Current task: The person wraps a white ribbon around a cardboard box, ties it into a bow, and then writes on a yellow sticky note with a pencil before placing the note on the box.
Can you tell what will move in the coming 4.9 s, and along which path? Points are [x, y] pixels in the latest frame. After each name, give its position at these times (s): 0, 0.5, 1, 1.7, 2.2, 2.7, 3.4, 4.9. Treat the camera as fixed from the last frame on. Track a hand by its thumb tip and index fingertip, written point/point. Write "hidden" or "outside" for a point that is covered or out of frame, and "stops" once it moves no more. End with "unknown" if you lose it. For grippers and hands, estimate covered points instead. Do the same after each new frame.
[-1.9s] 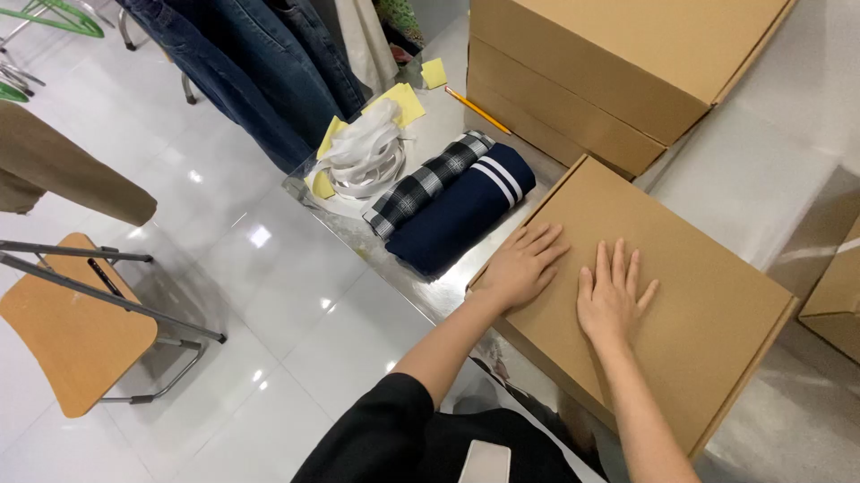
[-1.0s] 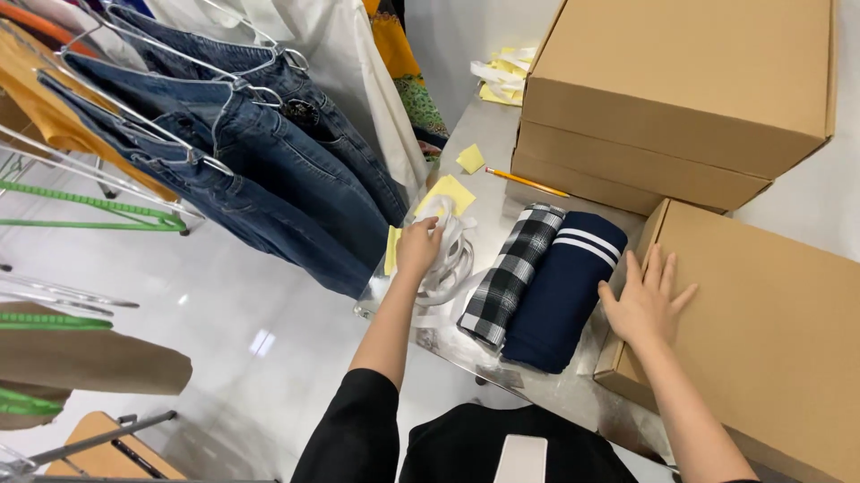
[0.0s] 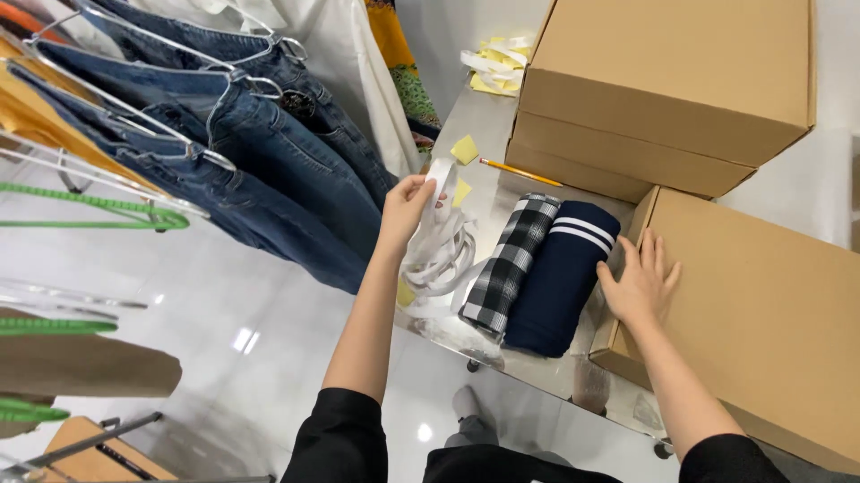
long white ribbon: [437, 201] [536, 312] [623, 463] outside outside outside outside outside
left hand: [440, 183]/[441, 179] [499, 283]/[513, 271] [580, 459]/[584, 457] outside outside outside outside outside
right hand: [600, 264]/[620, 240] [587, 317]/[569, 292] [664, 455]/[661, 450] outside outside outside outside outside

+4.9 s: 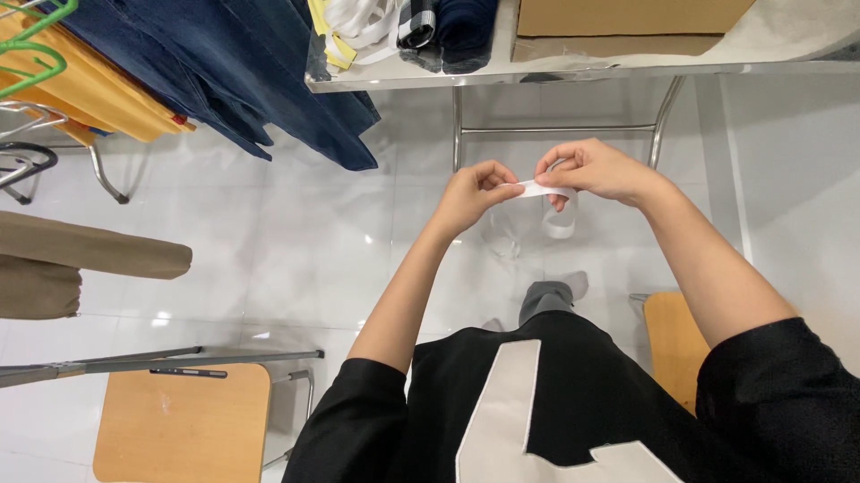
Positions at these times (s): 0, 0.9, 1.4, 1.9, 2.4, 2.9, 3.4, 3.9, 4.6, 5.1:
long white ribbon: [535, 189] [546, 182] [547, 199] [561, 203] [536, 154] [516, 139] [515, 131] [542, 145] [638, 55] [649, 10]
left hand: [520, 195]/[515, 186] [522, 178]/[514, 174] [520, 192]/[518, 178] [529, 194]/[527, 186] [472, 156]/[466, 159] [394, 158]/[396, 162] [380, 160]/[380, 168] [400, 152]/[398, 161] [497, 47]/[493, 58] outside/[513, 7]
right hand: [540, 183]/[536, 180] [569, 187]/[564, 192] [571, 197]/[562, 194] [583, 200]/[584, 211] [605, 148]/[608, 166] [627, 95]/[645, 122] [638, 73]/[644, 93] [675, 119]/[685, 135] [780, 41]/[795, 63] [789, 9]/[792, 23]

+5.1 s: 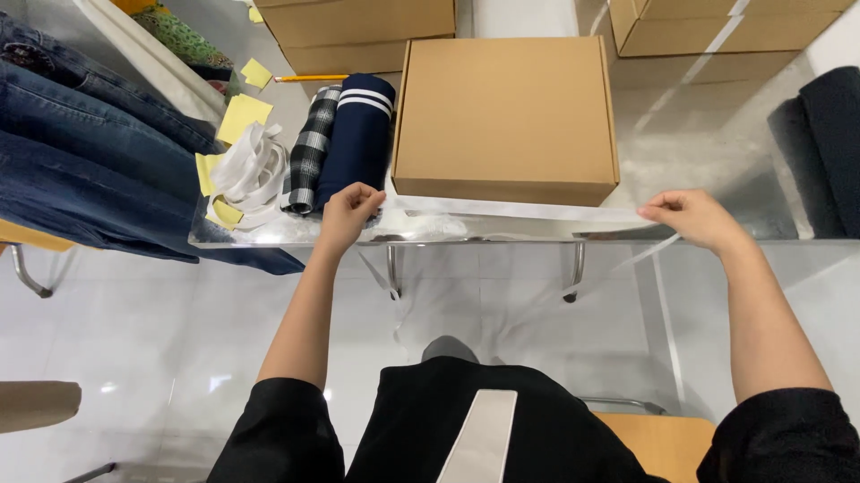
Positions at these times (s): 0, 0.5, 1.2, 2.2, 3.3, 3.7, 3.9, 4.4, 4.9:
flat brown cardboard box: [505, 121] [505, 121] [525, 134] [542, 144] [540, 43] [542, 53] stops
long white ribbon: [511, 209] [508, 128] [523, 132] [523, 95] [626, 111] [600, 108] [543, 109] [515, 116] [517, 115]
left hand: [382, 195]/[379, 204] [391, 114]/[389, 122] [405, 123]/[410, 133] [387, 108]/[390, 115] [387, 59]/[392, 71] [424, 99]/[428, 98] [468, 107]/[472, 108] [517, 115]/[513, 123] [516, 114]/[512, 120]
right hand: [641, 211]/[646, 223] [628, 134]/[633, 134] [624, 141]/[618, 142] [648, 146]/[645, 151] [660, 82]/[653, 95] [595, 122]/[587, 121] [537, 113]/[532, 116] [499, 116]/[501, 124] [523, 111]/[525, 125]

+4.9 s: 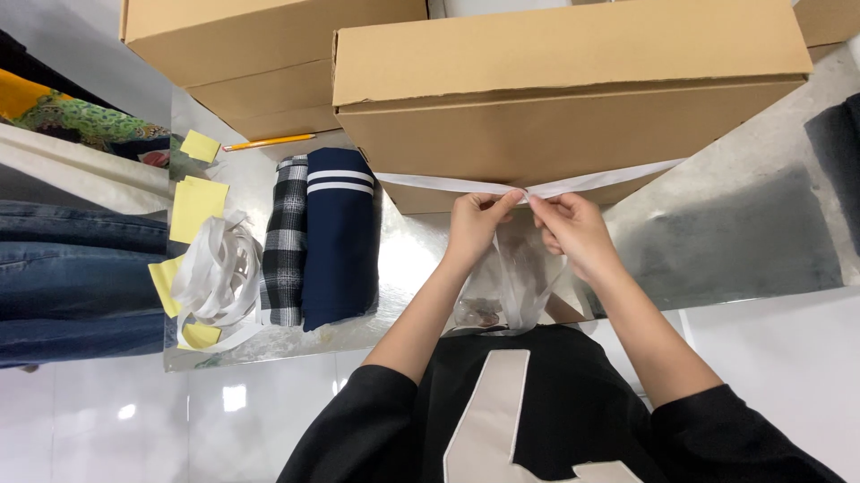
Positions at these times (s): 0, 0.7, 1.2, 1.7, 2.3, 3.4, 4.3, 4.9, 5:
long white ribbon: [525, 195] [528, 201] [520, 209] [510, 196] [511, 219] [518, 206] [525, 192] [520, 186] [517, 184]
left hand: [525, 195]/[518, 194] [524, 201]/[522, 198] [498, 225]/[500, 216] [453, 282]/[466, 289] [438, 415]/[451, 412] outside [553, 125]/[515, 146] [548, 59]/[495, 63] [552, 64]/[502, 67]
right hand: [534, 194]/[536, 205] [529, 215]/[531, 213] [531, 207]/[538, 210] [517, 188]/[528, 199] [504, 176]/[507, 177] [519, 200]/[525, 196] [519, 194]/[518, 205] [512, 208]/[501, 210] [509, 205]/[498, 210]

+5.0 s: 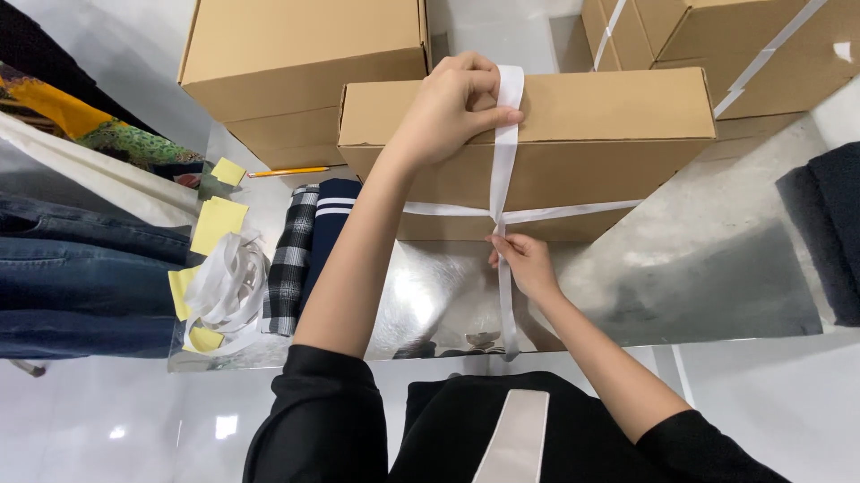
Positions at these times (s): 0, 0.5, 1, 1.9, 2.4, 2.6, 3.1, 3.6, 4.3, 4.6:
flat brown cardboard box: [524, 150] [524, 150] [529, 151] [538, 167] [569, 164] [553, 200] [539, 275] [553, 260] [552, 245] [552, 245]
long white ribbon: [497, 216] [493, 207] [495, 209] [500, 224] [499, 224] [477, 238] [607, 170] [533, 230] [567, 267] [566, 272]
left hand: [519, 117]/[478, 117] [517, 107]/[491, 109] [516, 103]/[515, 74] [536, 202]/[521, 121] [516, 201]/[540, 89] [451, 223]/[511, 107] [474, 296]/[530, 225] [517, 312]/[538, 311] [544, 342]/[544, 313] [538, 333]/[541, 310]
right hand: [495, 237]/[486, 242] [487, 226]/[480, 234] [489, 226]/[483, 241] [490, 255]/[486, 253] [519, 261]/[505, 258] [566, 262]/[590, 229] [657, 83]/[655, 74] [672, 109]/[662, 97] [577, 388]/[562, 381] [562, 444]/[553, 442]

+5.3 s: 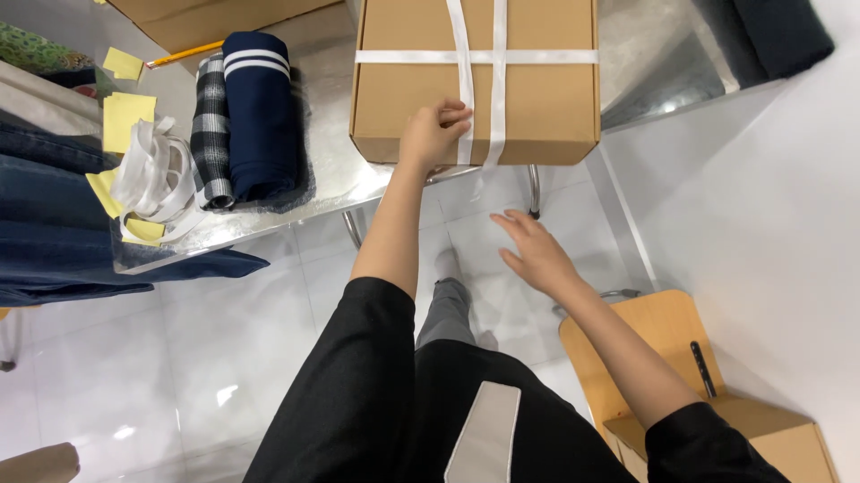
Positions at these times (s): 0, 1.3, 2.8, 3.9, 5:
long white ribbon: [470, 58] [461, 76] [468, 58] [468, 52] [479, 47]
left hand: [467, 129]/[465, 110] [459, 71]/[440, 39] [459, 57]/[442, 35] [461, 62]/[448, 43] [481, 23]/[468, 67]
right hand: [503, 251]/[491, 217] outside outside outside [479, 75]/[476, 79]

